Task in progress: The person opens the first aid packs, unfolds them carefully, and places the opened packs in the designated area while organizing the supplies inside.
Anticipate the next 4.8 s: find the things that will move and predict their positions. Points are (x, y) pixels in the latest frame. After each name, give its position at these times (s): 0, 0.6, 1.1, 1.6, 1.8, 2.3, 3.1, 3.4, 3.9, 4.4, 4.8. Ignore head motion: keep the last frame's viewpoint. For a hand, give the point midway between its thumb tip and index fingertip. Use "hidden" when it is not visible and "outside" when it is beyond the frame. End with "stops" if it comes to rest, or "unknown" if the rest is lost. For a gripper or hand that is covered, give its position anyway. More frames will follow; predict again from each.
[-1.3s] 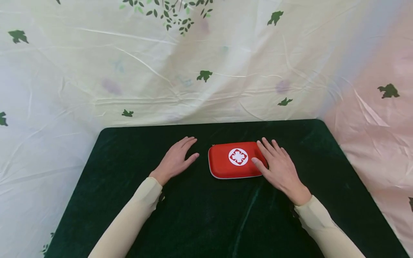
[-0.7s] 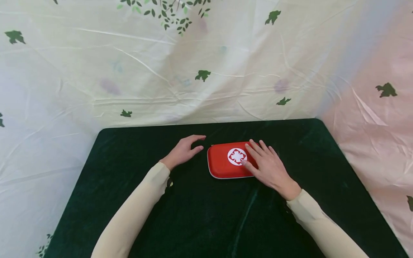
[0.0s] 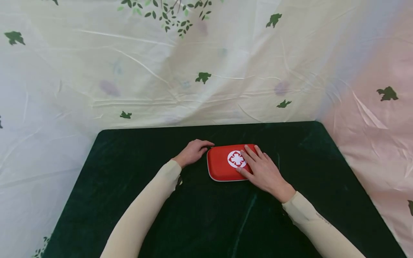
left hand: (211, 147) (211, 148) (210, 147) (208, 148) (207, 148) (206, 149) (204, 151) (204, 152) (203, 154) (203, 158) (203, 160)

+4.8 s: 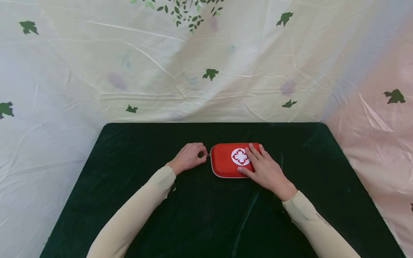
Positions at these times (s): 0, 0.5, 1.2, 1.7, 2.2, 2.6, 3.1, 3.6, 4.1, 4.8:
left hand: (207, 157) (208, 158) (207, 161) (207, 163) (208, 165) (208, 168) (208, 169) (208, 171) (209, 173) (210, 176)

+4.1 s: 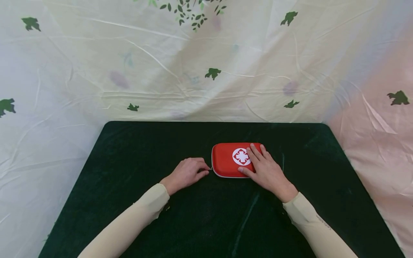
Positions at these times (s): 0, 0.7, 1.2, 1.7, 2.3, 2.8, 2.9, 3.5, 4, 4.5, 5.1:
red zippered first aid case: (241, 161) (240, 161) (240, 160) (241, 160) (240, 160) (240, 161) (240, 161) (237, 159) (233, 158) (230, 160) (231, 161)
left hand: (210, 172) (211, 175) (213, 177) (215, 180) (216, 180) (216, 179) (216, 178) (207, 164) (204, 148) (206, 143) (210, 141)

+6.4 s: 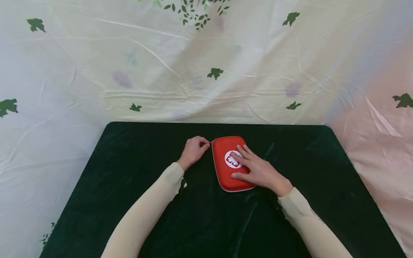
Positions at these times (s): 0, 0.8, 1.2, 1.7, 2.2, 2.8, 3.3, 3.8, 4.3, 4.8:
left hand: (210, 144) (209, 149) (209, 151) (209, 154) (210, 153) (210, 156) (209, 160) (210, 165) (210, 168) (210, 170)

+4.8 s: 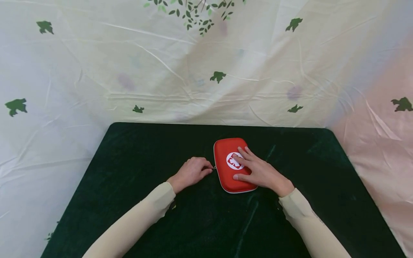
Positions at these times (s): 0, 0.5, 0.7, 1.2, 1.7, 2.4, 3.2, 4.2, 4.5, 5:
left hand: (213, 170) (214, 175) (215, 177) (215, 180) (216, 183) (217, 187) (219, 192) (223, 192) (223, 189) (214, 176)

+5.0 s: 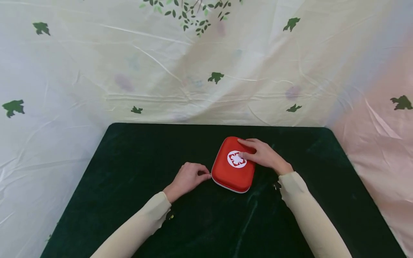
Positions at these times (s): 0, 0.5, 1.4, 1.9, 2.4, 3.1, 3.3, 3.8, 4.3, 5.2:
left hand: (212, 176) (207, 169) (207, 156) (210, 152) (210, 152) (207, 152) (206, 153) (204, 155) (203, 157) (203, 160)
right hand: (241, 148) (248, 154) (252, 167) (253, 168) (241, 165) unknown

